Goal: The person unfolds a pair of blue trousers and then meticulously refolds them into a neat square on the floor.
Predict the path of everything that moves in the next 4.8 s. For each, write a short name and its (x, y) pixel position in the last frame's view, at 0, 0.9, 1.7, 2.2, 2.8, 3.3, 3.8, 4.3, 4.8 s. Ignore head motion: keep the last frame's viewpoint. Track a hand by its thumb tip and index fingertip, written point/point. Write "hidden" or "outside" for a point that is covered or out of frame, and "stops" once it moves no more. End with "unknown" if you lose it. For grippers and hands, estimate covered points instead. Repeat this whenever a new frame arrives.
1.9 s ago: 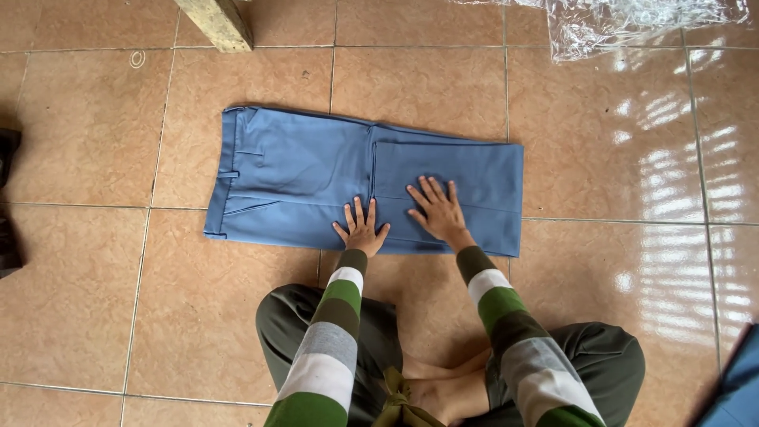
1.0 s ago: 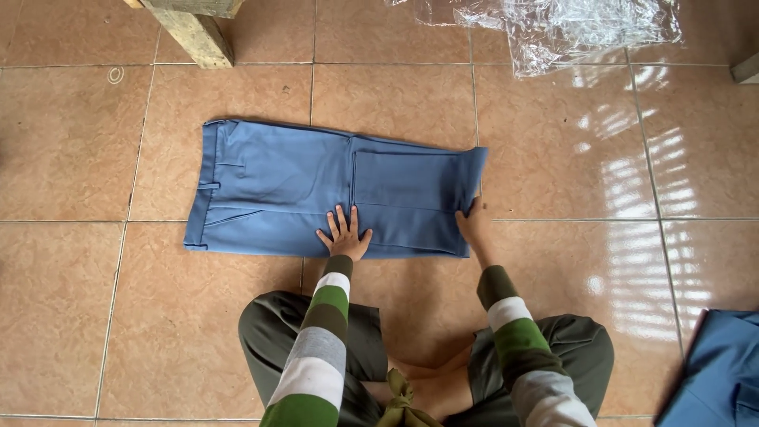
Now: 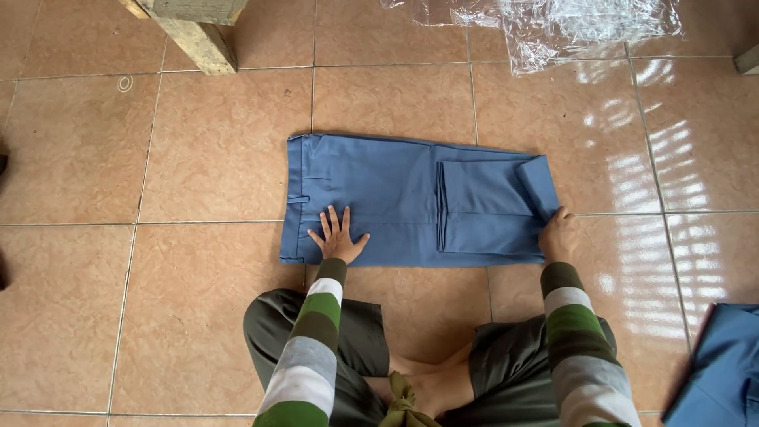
blue trousers: (417, 203) (376, 199) (351, 199) (364, 199) (401, 176) (392, 192) (396, 197) stops
left hand: (365, 234)/(345, 206) (315, 207)/(322, 205) (281, 196)/(276, 193) (300, 207)/(279, 194) (395, 212)/(372, 188) (380, 205)/(372, 191) (375, 208)/(354, 188) stops
right hand: (556, 224)/(560, 216) (360, 202)/(369, 183) (416, 202)/(426, 192) (420, 216)/(433, 214) (418, 236)/(424, 245) (396, 211)/(403, 191) (436, 211)/(450, 191) (378, 195)/(382, 171) (450, 193)/(470, 191)

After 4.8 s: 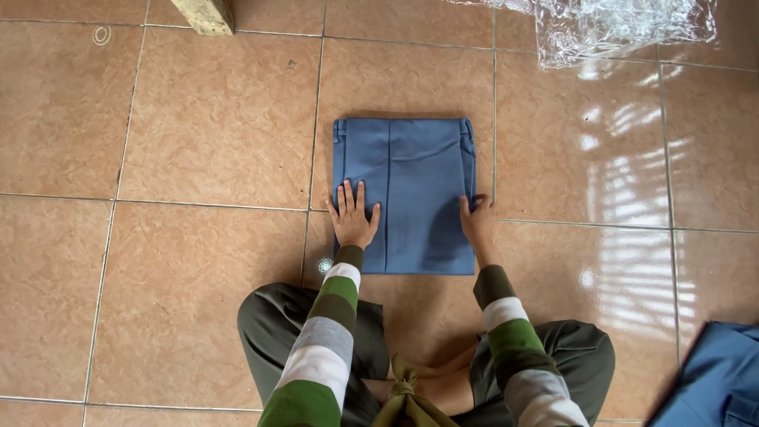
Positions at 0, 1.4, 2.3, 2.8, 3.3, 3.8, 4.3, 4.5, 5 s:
blue trousers: (403, 196) (444, 200) (432, 191) (432, 191) (432, 187) (441, 190) (449, 184) (431, 171) (279, 163)
left hand: (378, 205)/(361, 181) (369, 184)/(357, 180) (393, 203)/(367, 183) (426, 185)/(412, 157) (373, 173)/(350, 162) (412, 179)/(393, 180) (412, 172)/(399, 173) (385, 165)/(376, 171) (212, 198)/(225, 206)
right hand: (459, 197)/(479, 197) (389, 217)/(399, 183) (477, 216)/(494, 197) (443, 179)/(453, 158) (495, 188)/(505, 184) (482, 178)/(491, 188) (490, 176)/(503, 171) (468, 162)/(485, 154) (310, 144)/(324, 128)

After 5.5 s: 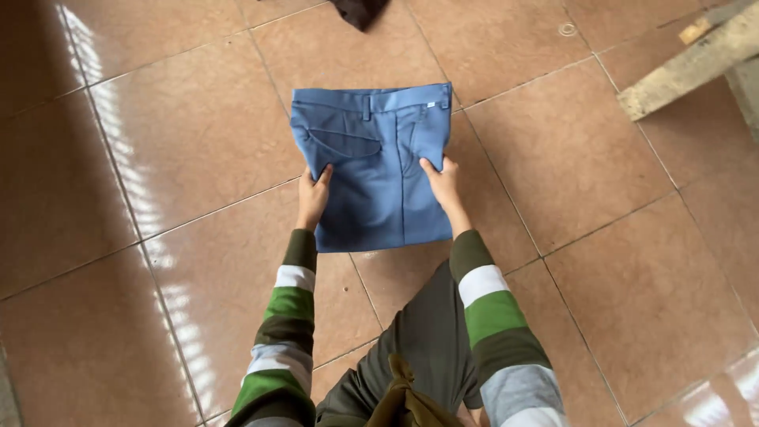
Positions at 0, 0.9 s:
blue trousers: (375, 166) (315, 205)
left hand: (330, 169)/(329, 165) (306, 221)/(280, 204)
right hand: (419, 159)/(428, 160) (374, 201)/(379, 176)

